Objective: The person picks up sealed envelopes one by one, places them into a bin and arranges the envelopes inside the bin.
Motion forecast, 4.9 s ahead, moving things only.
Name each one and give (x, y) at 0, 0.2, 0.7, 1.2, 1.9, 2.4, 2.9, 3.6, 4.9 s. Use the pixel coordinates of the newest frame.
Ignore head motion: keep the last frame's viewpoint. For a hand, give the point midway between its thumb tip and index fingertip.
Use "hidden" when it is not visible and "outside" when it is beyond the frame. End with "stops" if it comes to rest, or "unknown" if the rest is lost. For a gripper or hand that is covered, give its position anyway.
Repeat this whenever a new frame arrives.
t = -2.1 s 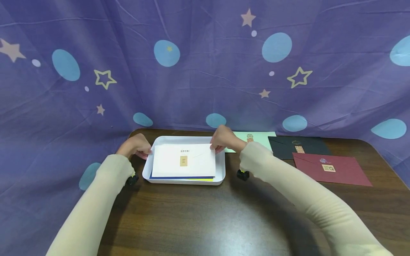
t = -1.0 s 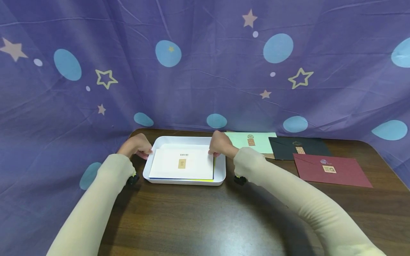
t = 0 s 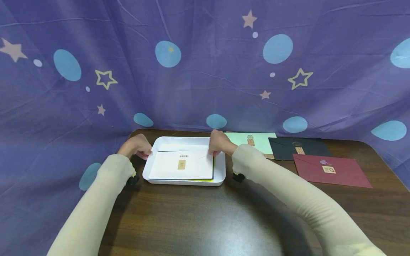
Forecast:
right hand: (208, 152) (208, 152) (208, 152) (209, 150) (224, 144) (254, 140) (282, 143) (305, 148) (320, 162)

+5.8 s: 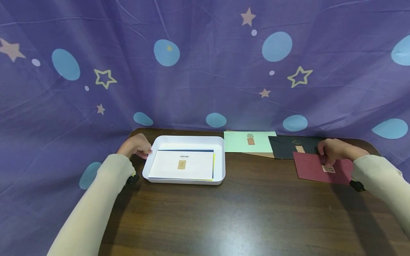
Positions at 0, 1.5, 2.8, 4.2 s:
dark red envelope: (331, 169) (325, 172) (289, 150) (261, 136)
right hand: (321, 161) (317, 158) (295, 141) (266, 121)

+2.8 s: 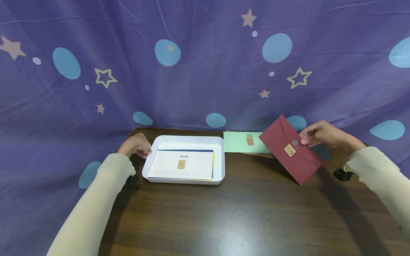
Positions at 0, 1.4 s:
dark red envelope: (291, 149) (263, 135)
right hand: (294, 141) (266, 122)

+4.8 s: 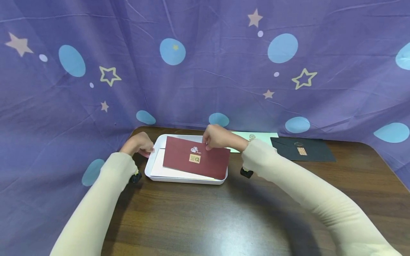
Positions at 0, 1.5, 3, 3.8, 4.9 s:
dark red envelope: (195, 158) (189, 164) stops
right hand: (201, 147) (199, 149) (200, 150) (201, 149) (262, 136)

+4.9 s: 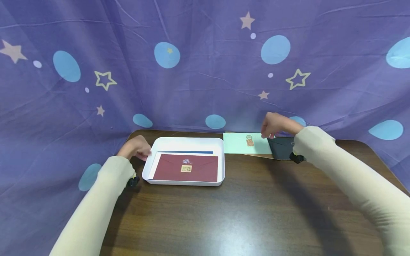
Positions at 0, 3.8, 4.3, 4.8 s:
black envelope: (284, 149) (291, 154) stops
right hand: (259, 137) (310, 151) unknown

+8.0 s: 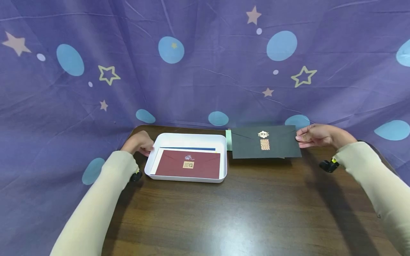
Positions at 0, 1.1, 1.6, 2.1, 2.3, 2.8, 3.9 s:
black envelope: (265, 142) (241, 146) (232, 149) (230, 149) (229, 149) (221, 150) (205, 151)
right hand: (291, 138) (267, 138) (258, 140) (255, 139) (253, 140) (244, 140) (227, 142)

